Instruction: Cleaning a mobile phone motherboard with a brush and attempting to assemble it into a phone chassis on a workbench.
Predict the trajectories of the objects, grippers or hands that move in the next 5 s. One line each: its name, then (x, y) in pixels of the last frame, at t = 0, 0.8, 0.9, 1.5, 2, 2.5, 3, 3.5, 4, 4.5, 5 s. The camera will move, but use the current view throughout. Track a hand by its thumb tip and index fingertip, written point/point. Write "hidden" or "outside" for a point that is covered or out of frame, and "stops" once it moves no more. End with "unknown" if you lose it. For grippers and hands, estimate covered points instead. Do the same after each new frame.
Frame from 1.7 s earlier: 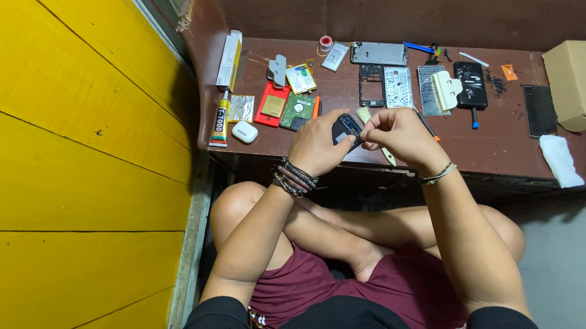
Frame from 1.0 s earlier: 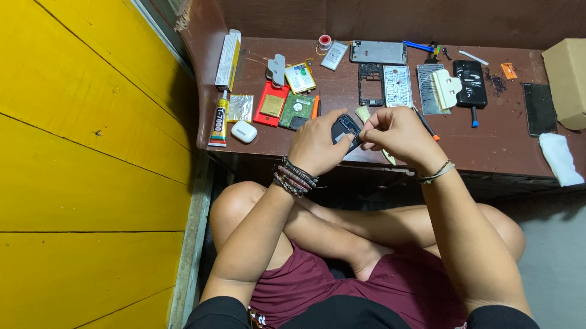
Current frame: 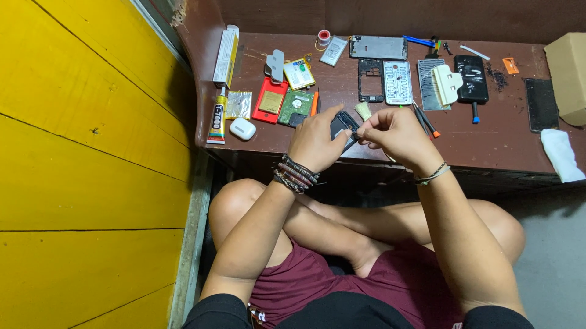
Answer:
opened black phone chassis: (342, 132) (342, 132) (341, 132) (340, 137) (343, 145) (344, 144) (344, 145) (344, 146) (344, 145) (345, 144) (349, 140)
left hand: (344, 134)/(340, 107) (345, 134)/(340, 107) (345, 133)/(340, 107) (340, 129)/(340, 105) (344, 123)/(354, 103) (339, 118)/(352, 105) (340, 118)/(351, 107) (339, 118)/(351, 108) (338, 119)/(351, 107) (341, 118)/(353, 102) (346, 118)/(355, 101)
right hand: (364, 134)/(362, 134) (364, 135)/(364, 134) (365, 136)/(365, 135) (365, 133)/(363, 131) (367, 123)/(362, 111) (367, 121)/(363, 108) (362, 116)/(361, 107) (360, 121)/(360, 110) (364, 117)/(360, 107) (372, 113)/(362, 106) (372, 112)/(369, 99)

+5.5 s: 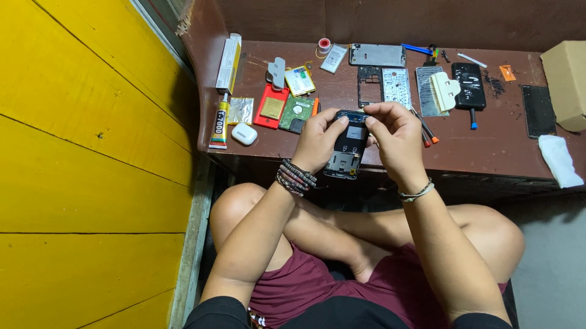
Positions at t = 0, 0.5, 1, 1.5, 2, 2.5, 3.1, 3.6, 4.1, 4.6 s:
left hand: (345, 118)/(354, 118) (348, 121)/(356, 121) (346, 120)/(355, 121) (343, 118)/(347, 123) (341, 117)/(345, 124) (344, 119)/(346, 124) (335, 119)/(336, 125) (330, 113)/(333, 123) (336, 119)/(337, 125) (337, 119)/(338, 121)
right hand: (370, 119)/(368, 109) (368, 120)/(367, 116) (374, 122)/(368, 121) (358, 121)/(355, 122) (353, 120)/(352, 127) (357, 120)/(355, 127) (349, 127)/(350, 136) (349, 129)/(351, 133) (354, 129)/(355, 135) (356, 130)/(353, 135)

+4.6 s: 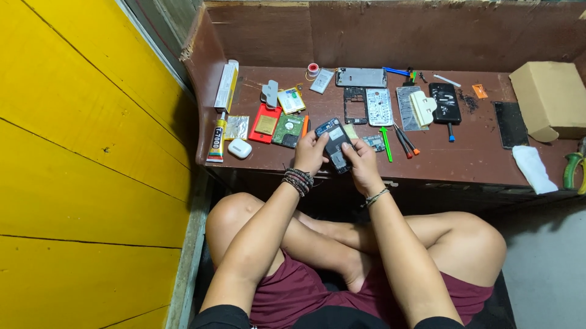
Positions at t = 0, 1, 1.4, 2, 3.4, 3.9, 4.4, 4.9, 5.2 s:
opened black phone chassis: (336, 146) (319, 137) (330, 140) stops
left hand: (326, 133)/(328, 135) (312, 126)/(314, 127) (326, 130)/(323, 139) (331, 140)/(321, 137) (331, 152)/(325, 136) stops
right hand: (343, 142)/(341, 147) (342, 153)/(340, 158) (324, 166)/(346, 148) (327, 164)/(343, 147) (329, 167)/(341, 152) (328, 167)/(336, 155) (331, 170)/(340, 153) (332, 169)/(340, 161) (331, 169)/(340, 156)

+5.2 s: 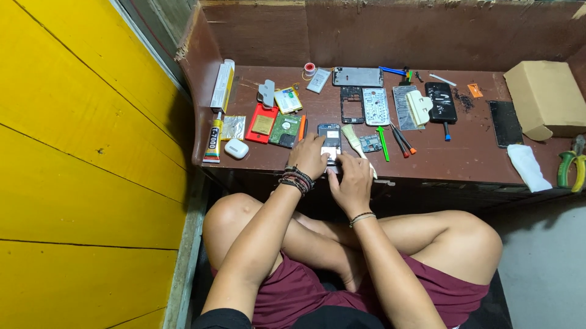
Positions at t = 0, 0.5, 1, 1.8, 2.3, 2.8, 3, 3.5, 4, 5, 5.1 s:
small pale cleaning brush: (356, 145) (356, 145) (356, 145) (356, 145) (347, 141) (342, 141) (329, 145) (314, 122) stops
left hand: (327, 155)/(323, 138) (324, 155)/(323, 141) (325, 156)/(324, 143) (326, 158)/(330, 139) (326, 158)/(330, 136) (331, 147)/(331, 135) (333, 140)/(333, 139) (311, 126)/(315, 122) (308, 121)/(307, 126) (309, 127)/(309, 131) (304, 124)/(304, 128)
right hand: (328, 171)/(336, 158) (329, 149)/(334, 137) (347, 154)/(352, 144) (349, 154)/(355, 149) (352, 152)/(358, 146) (346, 142)/(351, 138) (333, 146)/(335, 143) (328, 149)/(331, 142) (329, 151)/(332, 144) (327, 153)/(329, 136) (327, 153)/(330, 137)

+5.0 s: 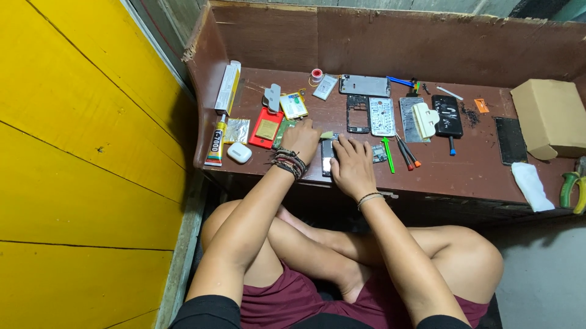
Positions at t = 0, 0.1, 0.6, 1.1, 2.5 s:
small pale cleaning brush: (322, 135) (320, 132) (323, 129) (310, 131) (316, 132)
right hand: (331, 159)/(334, 142) (331, 159)/(334, 143) (332, 159)/(335, 143) (332, 158)/(336, 143) (325, 174)/(345, 167)

